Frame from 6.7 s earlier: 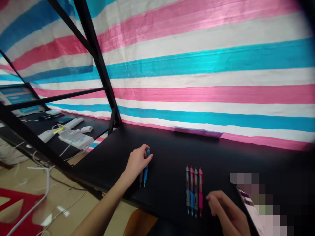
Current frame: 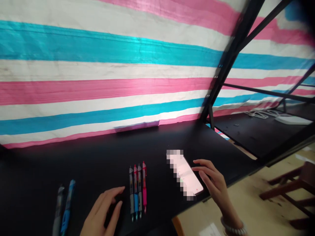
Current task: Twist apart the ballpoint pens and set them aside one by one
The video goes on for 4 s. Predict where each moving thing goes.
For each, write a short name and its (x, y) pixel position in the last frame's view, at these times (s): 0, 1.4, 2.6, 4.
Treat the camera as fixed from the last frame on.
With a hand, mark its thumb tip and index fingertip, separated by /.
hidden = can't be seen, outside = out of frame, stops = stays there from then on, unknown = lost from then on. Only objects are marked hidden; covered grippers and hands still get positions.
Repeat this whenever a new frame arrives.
grey ballpoint pen: (131, 193) (130, 189) (132, 187) (121, 197)
left hand: (120, 203)/(125, 187) (123, 192)/(119, 187) (123, 188)/(118, 186) unknown
right hand: (199, 171)/(192, 170) (150, 181)/(149, 189) (153, 177)/(150, 180) (148, 183)/(149, 190)

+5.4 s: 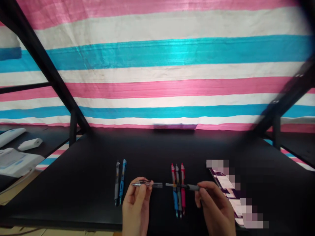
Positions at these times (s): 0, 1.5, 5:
grey ballpoint pen: (165, 186) (163, 189) (129, 185)
left hand: (145, 184)/(142, 181) (152, 185)/(149, 182) (133, 165)/(133, 159)
right hand: (201, 189)/(199, 186) (185, 194)/(183, 201) unknown

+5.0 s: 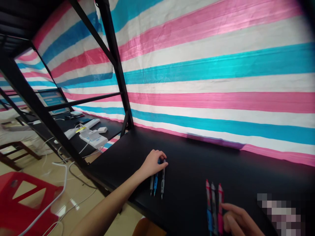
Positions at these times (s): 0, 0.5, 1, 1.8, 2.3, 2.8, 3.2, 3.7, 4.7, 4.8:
grey ballpoint pen: (163, 180) (163, 173) stops
left hand: (167, 164)/(167, 159) (159, 164)/(160, 160) (159, 163)/(161, 160) (172, 170)/(179, 166) (200, 206)/(207, 206) (201, 199)/(209, 206) (197, 195)/(209, 204) (200, 196)/(209, 205) (200, 196)/(211, 206) (200, 197)/(211, 207)

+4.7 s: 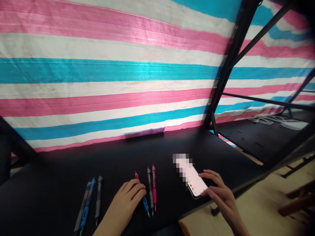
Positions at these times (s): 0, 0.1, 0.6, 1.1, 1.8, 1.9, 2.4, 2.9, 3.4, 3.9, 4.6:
red pen with blue grip: (142, 193) (142, 194) (135, 186) (130, 194) (131, 196) (132, 195) (131, 193) (131, 193) (135, 187) (136, 187) (133, 194)
left hand: (137, 194)/(147, 194) (138, 194)/(147, 195) (127, 188)/(137, 182) (131, 191)/(131, 203) (126, 198)/(123, 198) (125, 198)/(122, 199) (122, 198)/(120, 198) (120, 196)/(120, 194) (114, 196)/(114, 193) (113, 196)/(112, 193) (125, 198)/(123, 196)
right hand: (209, 189)/(203, 198) (210, 188)/(204, 194) (148, 185)/(144, 189) (152, 187)/(142, 190) (150, 186)/(153, 198) (149, 189)/(151, 193) (152, 184)/(155, 197) (151, 184)/(153, 195) (165, 179)/(164, 180) (166, 180)/(166, 180) (155, 184)/(155, 197)

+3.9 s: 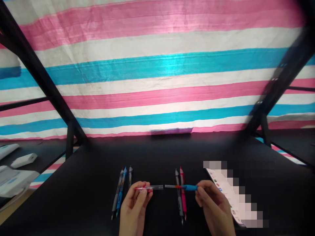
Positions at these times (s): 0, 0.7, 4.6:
red pen with blue grip: (167, 187) (165, 193) (133, 189)
left hand: (145, 189)/(143, 184) (156, 194)/(153, 191) (138, 174)/(138, 163)
right hand: (199, 187)/(198, 187) (186, 188)/(185, 201) (185, 193)/(191, 210)

